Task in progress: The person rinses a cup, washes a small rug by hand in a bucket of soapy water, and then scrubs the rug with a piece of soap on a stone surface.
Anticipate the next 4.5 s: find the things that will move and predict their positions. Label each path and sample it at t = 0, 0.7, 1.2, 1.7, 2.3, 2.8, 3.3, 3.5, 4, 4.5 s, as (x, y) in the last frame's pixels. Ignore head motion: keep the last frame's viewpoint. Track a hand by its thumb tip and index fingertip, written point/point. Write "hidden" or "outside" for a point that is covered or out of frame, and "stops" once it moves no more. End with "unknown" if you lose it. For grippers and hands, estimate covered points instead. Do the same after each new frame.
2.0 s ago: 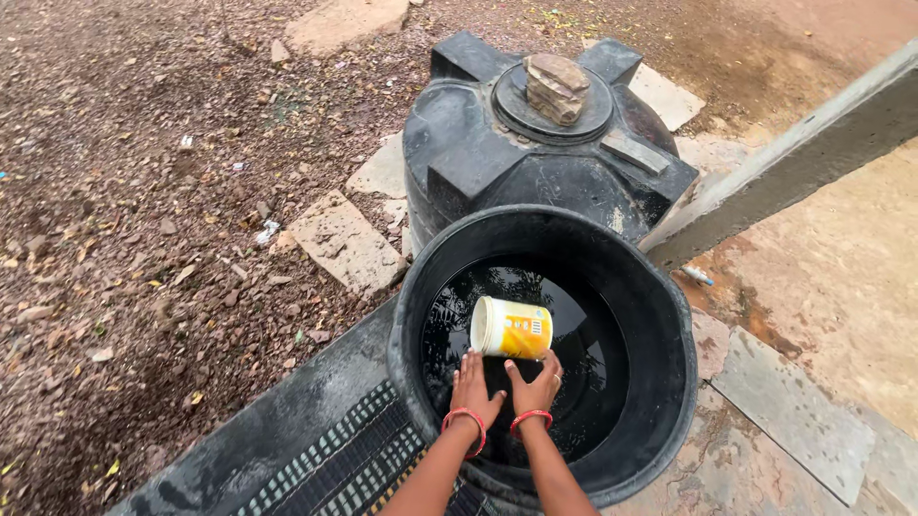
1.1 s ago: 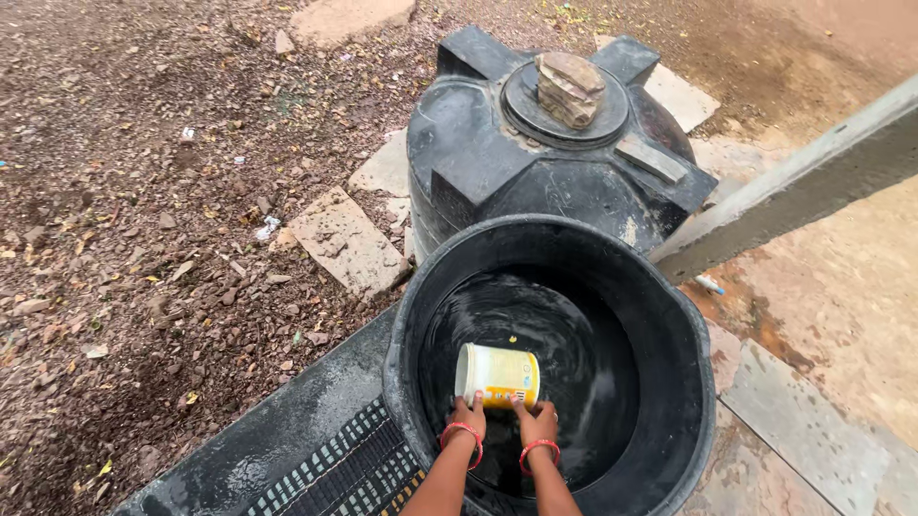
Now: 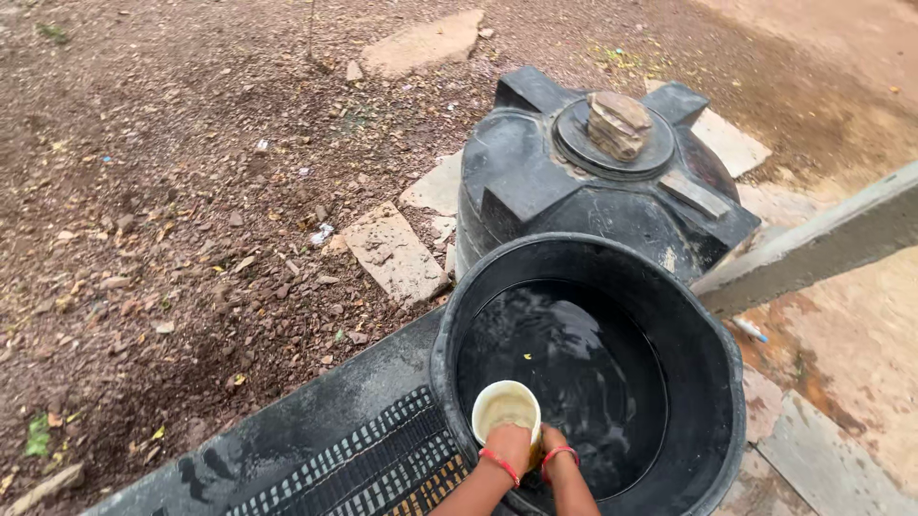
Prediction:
yellow and white plastic cup: (506, 416) (522, 424) (443, 453) outside outside outside outside outside outside outside
left hand: (524, 445)/(523, 442) (530, 468)/(532, 470) (461, 511)/(460, 508) outside outside outside outside outside outside outside
right hand: (535, 415)/(518, 421) (562, 411)/(532, 413) (483, 413)/(456, 410) outside outside outside outside outside outside/(308, 515) outside/(251, 486)

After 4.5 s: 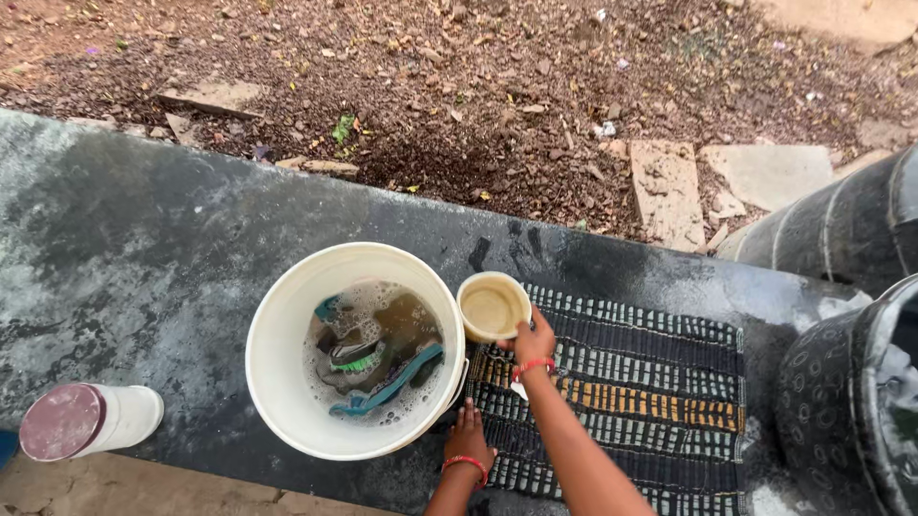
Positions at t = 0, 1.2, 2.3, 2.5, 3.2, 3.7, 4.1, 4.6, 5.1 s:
yellow and white plastic cup: (492, 308) (450, 282) stops
white soap bar: (519, 388) (527, 362) (513, 350) (520, 345) (512, 332) (519, 328) (523, 315) (510, 318) (498, 322)
left hand: (497, 453)/(474, 407) (485, 423)/(476, 391) (483, 401)/(482, 372) (483, 403)/(482, 374) (488, 409)/(482, 378) (489, 406)/(486, 376) stops
right hand: (522, 322)/(529, 304) (511, 367)/(536, 345) (502, 369)/(506, 346) (512, 370)/(505, 347) (503, 354)/(499, 331) (515, 349)/(513, 326) (516, 334)/(513, 313) (501, 336)/(502, 326) (494, 341)/(493, 329)

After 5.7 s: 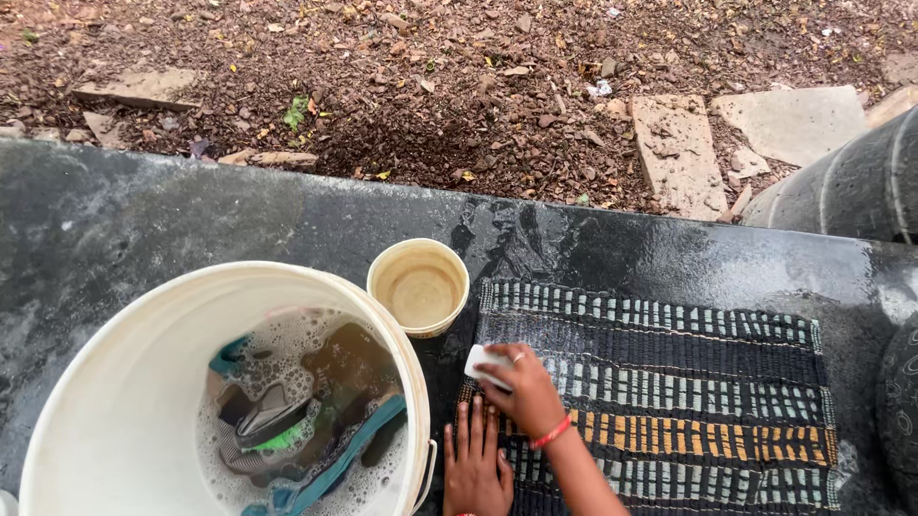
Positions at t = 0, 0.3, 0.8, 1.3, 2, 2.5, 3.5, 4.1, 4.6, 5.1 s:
white soap bar: (486, 364) (495, 314) (547, 312) (539, 299) (516, 295) (548, 293) (588, 301) (583, 306) (580, 355) (572, 364)
right hand: (482, 383)/(479, 369) (491, 326)/(493, 311) (536, 316)/(549, 309) (526, 301)/(538, 292) (513, 301)/(521, 289) (536, 296)/(544, 282) (575, 312)/(576, 292) (575, 330)/(567, 300) (574, 372)/(565, 340) (572, 393)/(557, 352)

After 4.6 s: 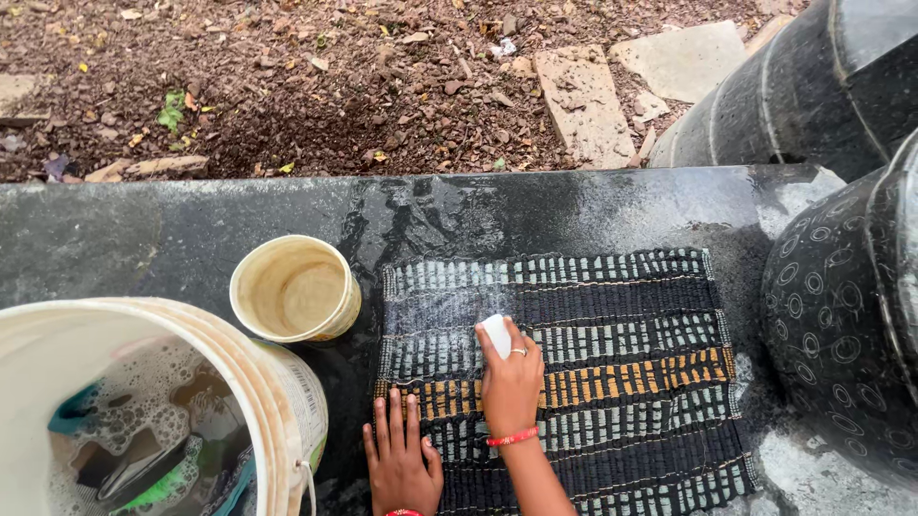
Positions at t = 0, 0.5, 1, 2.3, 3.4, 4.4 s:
white soap bar: (496, 335) (490, 345) (471, 338) (395, 322) (507, 303) (520, 321)
right hand: (493, 353)/(479, 323) (494, 374)/(473, 336) (471, 365)/(449, 329) (401, 340)/(375, 330) (498, 317)/(493, 299) (515, 329)/(520, 308)

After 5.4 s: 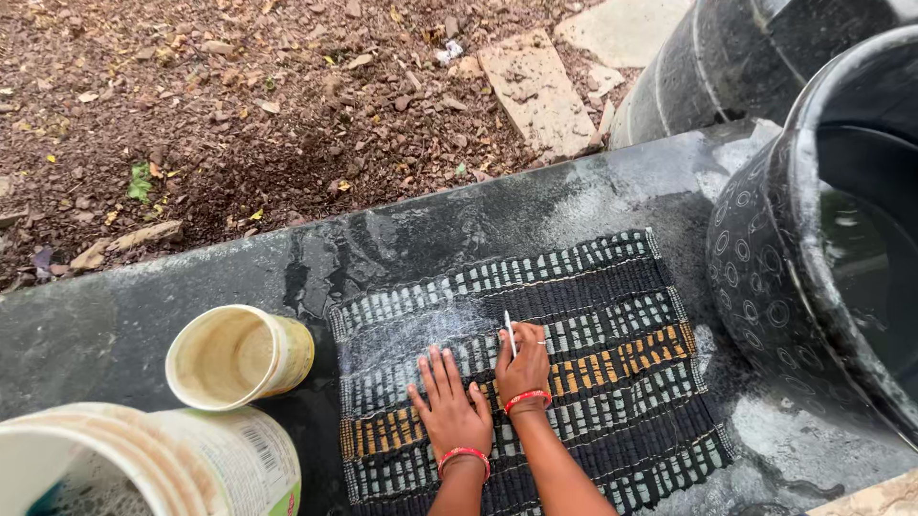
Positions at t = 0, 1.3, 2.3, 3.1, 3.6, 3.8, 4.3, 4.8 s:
white soap bar: (509, 334) (503, 281) (498, 273) (499, 313) (503, 291) (514, 324) (523, 306) (529, 290)
right hand: (503, 333)/(514, 325) (501, 293)/(510, 263) (494, 294)/(481, 268) (497, 333)/(483, 306) (499, 310)/(487, 288) (511, 342)/(499, 317) (520, 323)/(508, 302) (527, 308)/(514, 285)

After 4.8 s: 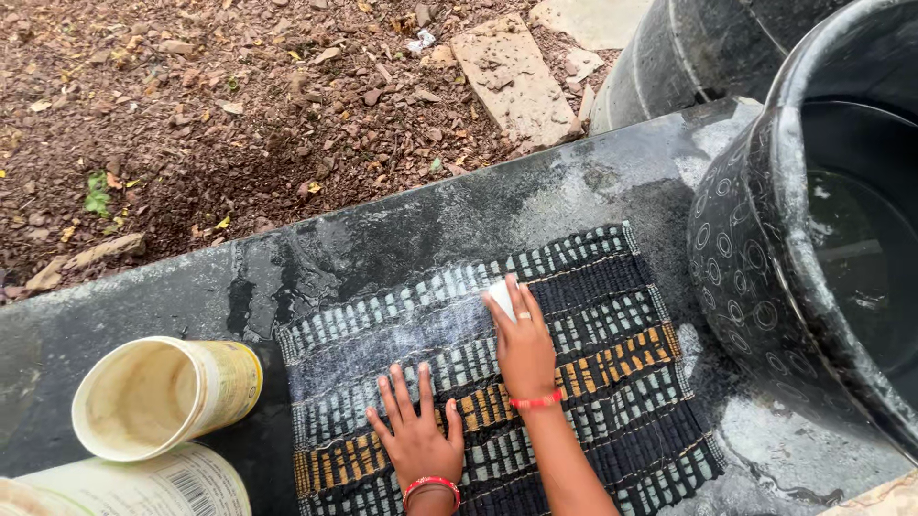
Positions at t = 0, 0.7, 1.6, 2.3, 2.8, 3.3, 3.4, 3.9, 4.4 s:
white soap bar: (502, 298) (477, 315) (466, 278) (465, 322) (484, 330) (528, 305) stops
left hand: (446, 400)/(419, 365) (447, 400)/(418, 364) (448, 401)/(409, 369) (450, 401)/(412, 368) (450, 398)/(412, 366) (448, 397)/(413, 364) (448, 396)/(420, 362) (449, 391)/(427, 362) (518, 377)/(488, 342)
right hand: (500, 318)/(485, 293) (482, 343)/(460, 314) (467, 305)/(448, 273) (464, 351)/(445, 322) (483, 355)/(462, 328) (525, 330)/(509, 307) (526, 330)/(508, 308) (528, 336)/(511, 312) (523, 340)/(505, 311)

